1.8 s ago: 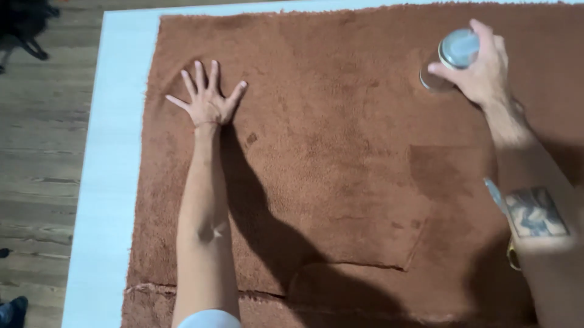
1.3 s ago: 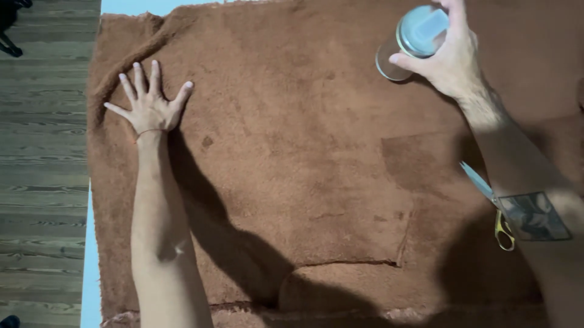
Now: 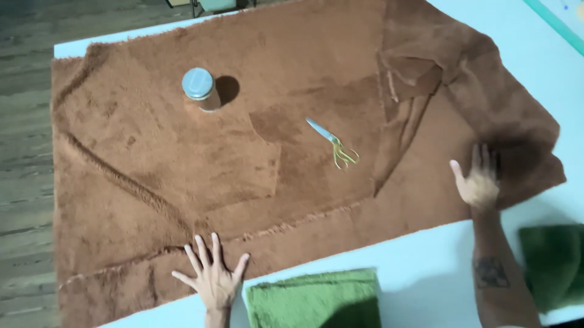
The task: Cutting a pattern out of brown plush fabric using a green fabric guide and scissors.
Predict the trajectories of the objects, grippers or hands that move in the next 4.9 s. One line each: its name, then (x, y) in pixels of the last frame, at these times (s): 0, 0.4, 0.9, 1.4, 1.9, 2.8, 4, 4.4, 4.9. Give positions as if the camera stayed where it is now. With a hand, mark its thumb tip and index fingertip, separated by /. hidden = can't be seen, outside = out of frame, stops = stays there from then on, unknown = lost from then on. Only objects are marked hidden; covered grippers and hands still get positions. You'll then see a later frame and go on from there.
large brown plush fabric: (274, 137) (281, 136) (302, 145) (294, 152) (310, 137) (312, 130) (336, 126) (336, 128) (332, 121)
cut brown plush fabric panel: (347, 137) (347, 137) (363, 144) (355, 149) (382, 127) (375, 123) (408, 129) (403, 140) (402, 152)
left hand: (246, 256)/(213, 234) (243, 274)/(210, 252) (408, 226)/(395, 208) (444, 146)/(405, 126) (445, 158)/(436, 129) (438, 171)/(432, 142) (442, 192)/(436, 172) (483, 183)/(471, 163) (516, 177)/(515, 168)
right hand: (451, 165)/(475, 147) (466, 176)/(495, 157) (518, 113)/(524, 94) (499, 110)/(507, 53) (581, 4)/outside (508, 53)/(528, 45) outside outside outside

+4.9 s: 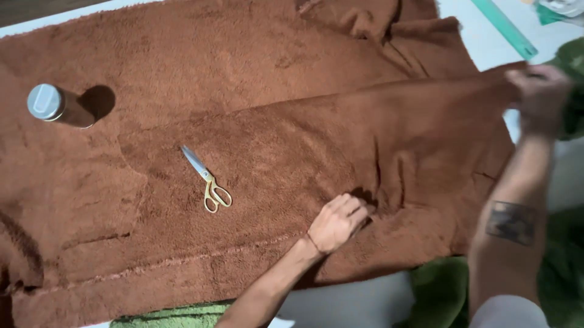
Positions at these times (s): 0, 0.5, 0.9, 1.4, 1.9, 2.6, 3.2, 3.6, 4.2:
large brown plush fabric: (210, 146) (222, 152) (239, 169) (239, 169) (239, 169) (237, 198) (230, 196) (228, 201) (222, 167)
cut brown plush fabric panel: (315, 164) (332, 171) (345, 176) stops
left hand: (362, 220)/(365, 209) (356, 254)/(365, 223) (304, 277)/(310, 254) (220, 285)/(207, 257) (170, 290)/(177, 267) outside/(76, 307) outside outside (148, 294)/(152, 273)
right hand: (507, 76)/(516, 71) (429, 124)/(460, 95) (431, 140)/(453, 109) (402, 248)/(396, 215) (430, 236)/(416, 221) (446, 232)/(435, 206) (318, 280)/(330, 250) (327, 287)/(337, 253) (334, 267)/(329, 251)

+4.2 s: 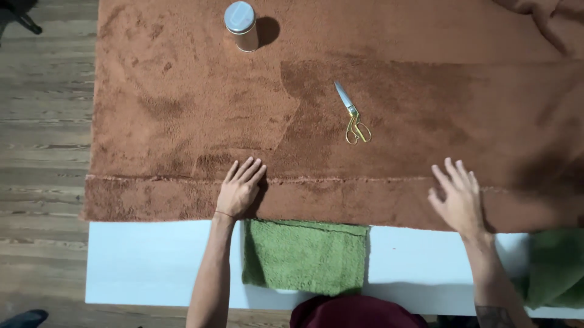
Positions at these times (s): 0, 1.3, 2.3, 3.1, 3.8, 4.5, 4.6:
large brown plush fabric: (338, 105) (338, 105) (338, 105) (312, 90) (310, 79) (316, 83) (317, 68)
cut brown plush fabric panel: (438, 123) (438, 123) (410, 105) (388, 102) (397, 91) (409, 97) (417, 87)
left hand: (256, 184)/(262, 166) (324, 70)/(304, 48) (451, 162)/(459, 135) (439, 121)/(436, 113) (453, 109)/(443, 94) (476, 179)/(490, 148) (480, 173)/(498, 149)
right hand: (440, 185)/(438, 168) (457, 49)/(471, 44) (553, 172)/(564, 175) (524, 137)/(530, 115) outside outside outside

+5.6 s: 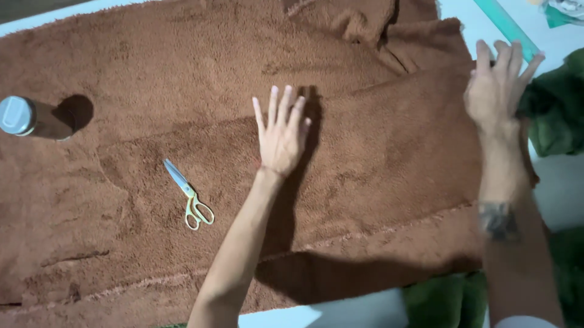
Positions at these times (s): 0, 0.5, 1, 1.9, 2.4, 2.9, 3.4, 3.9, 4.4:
cut brown plush fabric panel: (315, 173) (286, 198) (286, 198) (286, 198) (286, 198) (286, 198) (286, 198) (267, 248) (283, 228)
left hand: (306, 116)/(298, 96) (367, 247)/(372, 203) (333, 191)/(318, 155) (321, 164)/(303, 130) (356, 175)/(344, 138) (345, 276)/(340, 244) (252, 287)/(250, 268) (221, 296)/(225, 279) (219, 297)/(222, 284)
right hand: (476, 73)/(484, 53) (458, 141)/(485, 110) (364, 143)/(383, 106) (335, 165)/(350, 130) (404, 167)/(428, 146) (374, 202)/(387, 177) (382, 253)/(380, 222) (424, 243)/(419, 237) (429, 245)/(424, 242)

